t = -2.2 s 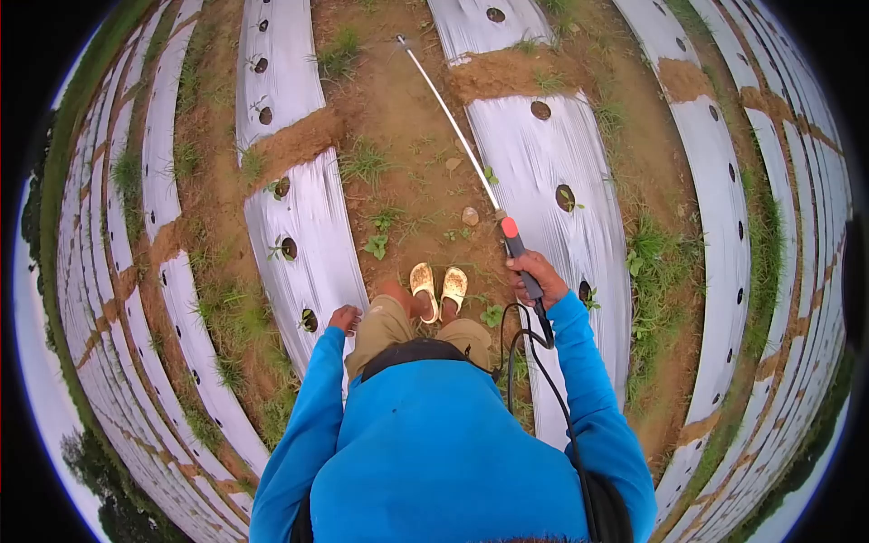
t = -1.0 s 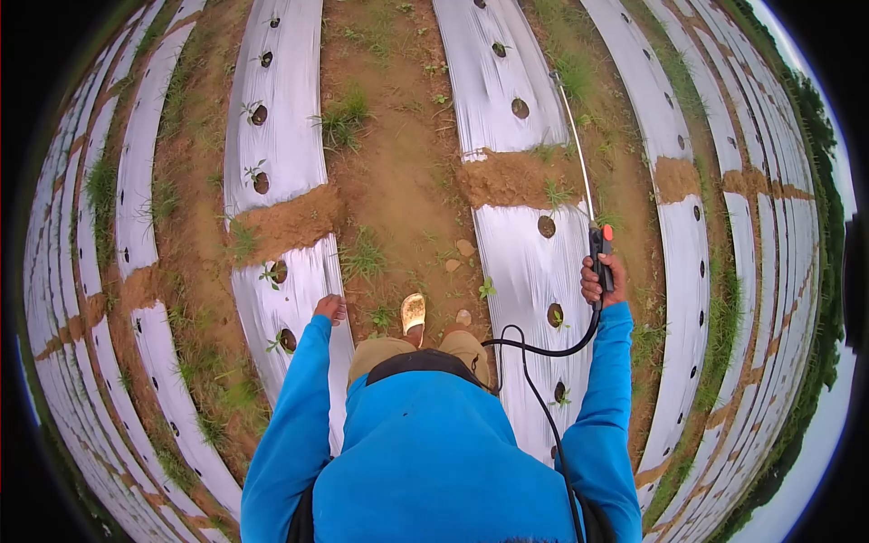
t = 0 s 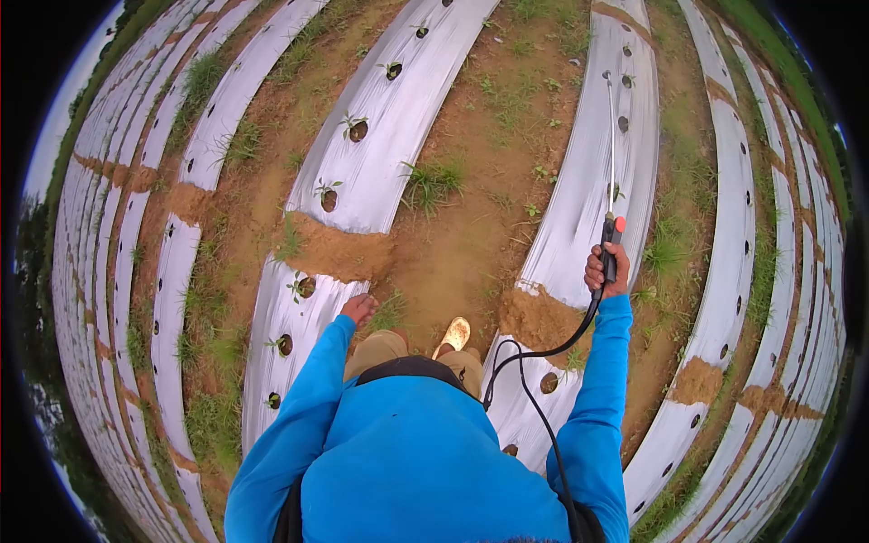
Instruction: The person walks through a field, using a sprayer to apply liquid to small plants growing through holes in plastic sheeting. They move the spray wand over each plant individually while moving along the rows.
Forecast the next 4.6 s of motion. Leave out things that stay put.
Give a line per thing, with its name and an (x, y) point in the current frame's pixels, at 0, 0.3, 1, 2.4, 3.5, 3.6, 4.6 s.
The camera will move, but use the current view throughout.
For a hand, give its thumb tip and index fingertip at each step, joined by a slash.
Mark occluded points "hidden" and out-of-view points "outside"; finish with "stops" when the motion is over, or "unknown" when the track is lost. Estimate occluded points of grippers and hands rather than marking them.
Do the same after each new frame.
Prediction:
spray wand with grey and red handle: (611, 187) (507, 133) (419, 110) outside outside outside outside
left hand: (372, 299)/(375, 305) (369, 306)/(371, 311) (399, 179)/(401, 187) (444, 30)/(441, 38) (505, 1)/(504, 4) outside unknown
right hand: (611, 242)/(601, 251) (542, 202)/(539, 214) (508, 111)/(517, 118) outside outside outside outside

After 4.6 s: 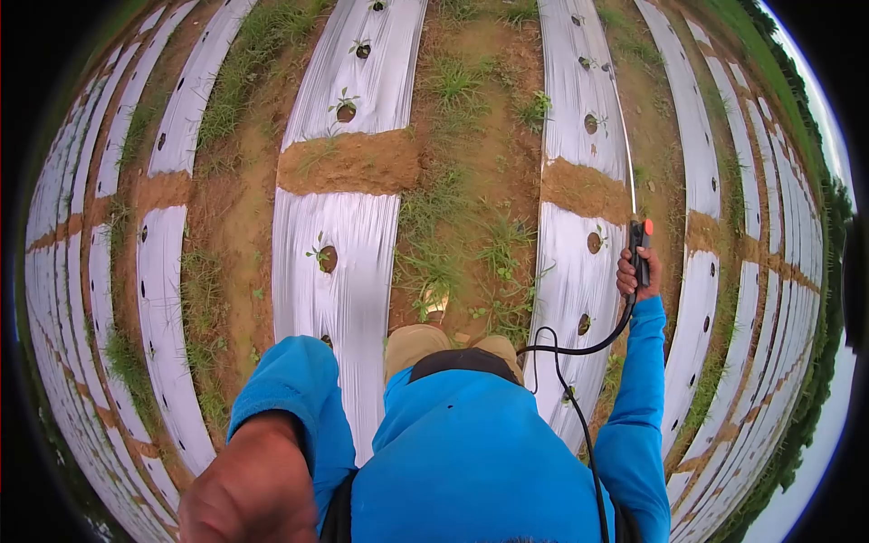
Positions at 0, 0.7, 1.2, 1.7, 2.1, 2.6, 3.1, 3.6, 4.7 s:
spray wand with grey and red handle: (631, 187) (445, 162) (467, 20) outside outside outside (615, 2) outside outside
right hand: (641, 249)/(632, 258) (546, 186)/(549, 193) (520, 43)/(521, 59) outside outside outside (632, 0)/(625, 2) outside outside

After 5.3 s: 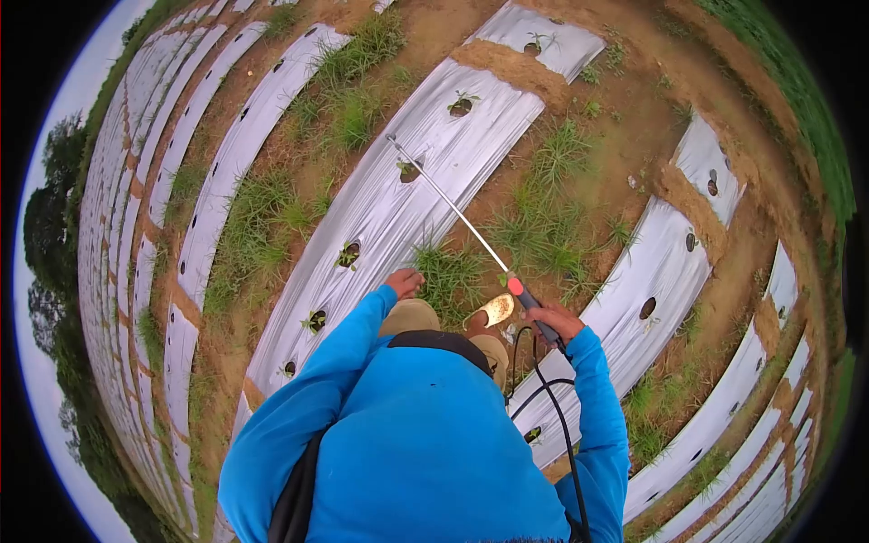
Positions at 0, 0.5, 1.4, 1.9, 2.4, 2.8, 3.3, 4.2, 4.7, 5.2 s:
spray wand with grey and red handle: (481, 239) (553, 96) (709, 112) (755, 127) (767, 206) (738, 288) (721, 303) (785, 144) (820, 166) (838, 215)
left hand: (420, 280)/(421, 284) (399, 271)/(400, 277) unknown
right hand: (533, 312)/(537, 319) (554, 139)/(554, 153) unknown

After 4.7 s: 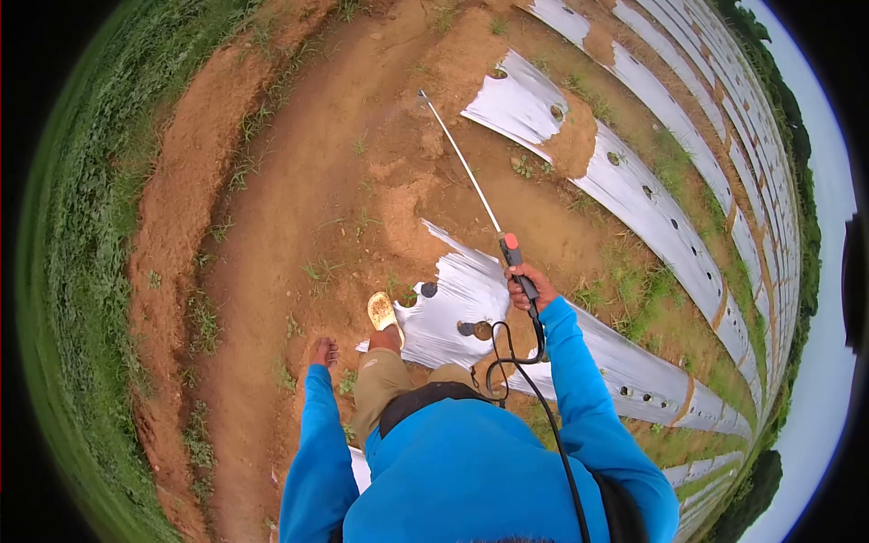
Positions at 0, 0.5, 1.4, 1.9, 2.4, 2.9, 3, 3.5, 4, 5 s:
spray wand with grey and red handle: (486, 206) (582, 149) (600, 74) (652, 101) (663, 123) (696, 141) (700, 130) (690, 115) (730, 166) (753, 231)
left hand: (326, 337)/(332, 342) (298, 196)/(304, 205) (434, 30)/(430, 36) (571, 26)/(566, 29) (537, 33)/(531, 35) (545, 26)/(541, 27) (555, 19)/(552, 20) (625, 25)/(622, 26) (666, 71)/(663, 70) (725, 172)/(722, 170)
right hand: (516, 270)/(512, 279) (560, 176)/(553, 191) (592, 89)/(585, 95) (640, 97)/(637, 100) (650, 119)/(646, 121) (681, 130)/(676, 129) (688, 117)/(682, 115) (685, 101)/(680, 96) (723, 156)/(720, 152) (750, 222)/(748, 218)

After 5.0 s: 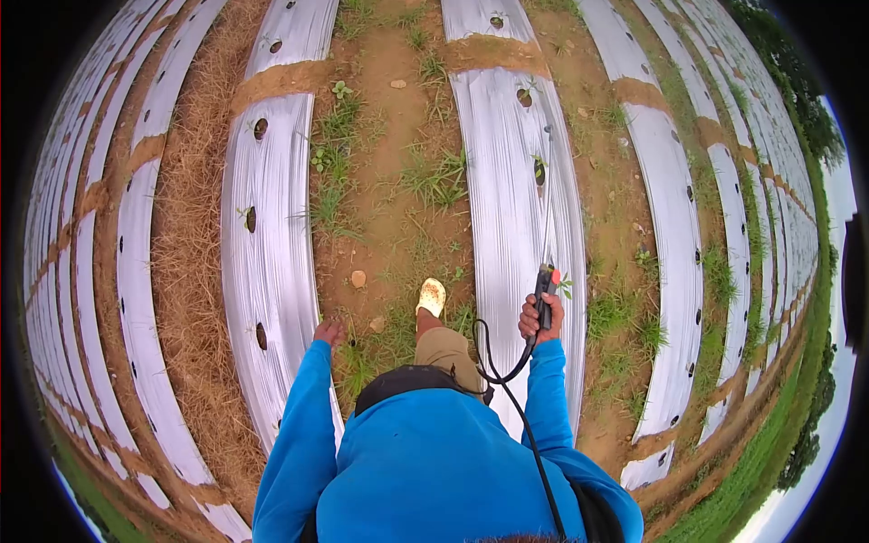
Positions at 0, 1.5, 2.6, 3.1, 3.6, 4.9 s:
spray wand with grey and red handle: (547, 233) outside outside outside outside outside
left hand: (338, 320)/(340, 325) (337, 42)/(333, 52) outside outside outside outside
right hand: (548, 293)/(536, 302) outside outside outside outside outside

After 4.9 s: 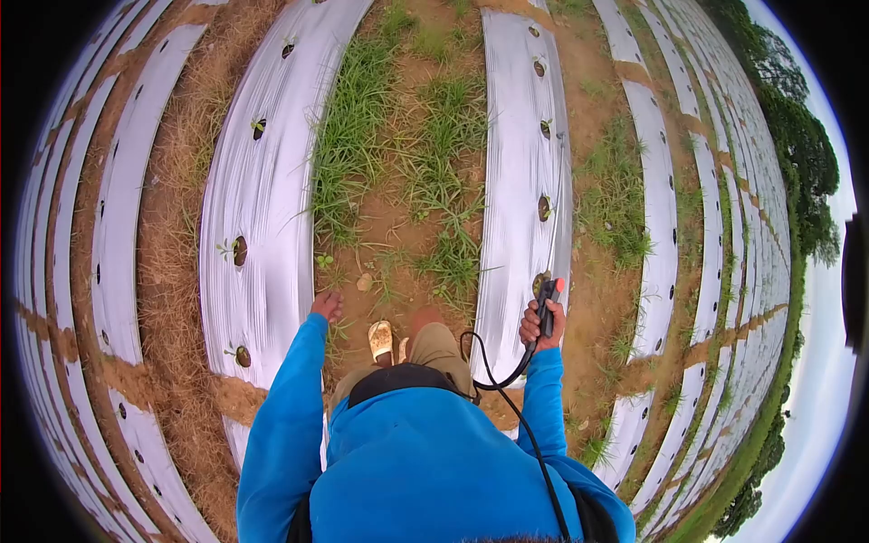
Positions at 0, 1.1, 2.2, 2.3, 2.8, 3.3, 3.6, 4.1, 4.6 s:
spray wand with grey and red handle: (555, 258) outside outside outside outside outside outside outside outside
left hand: (338, 295)/(340, 300) (373, 60)/(373, 65) outside outside outside outside outside outside outside
right hand: (549, 299)/(538, 307) outside/(523, 0) outside outside outside outside outside outside outside

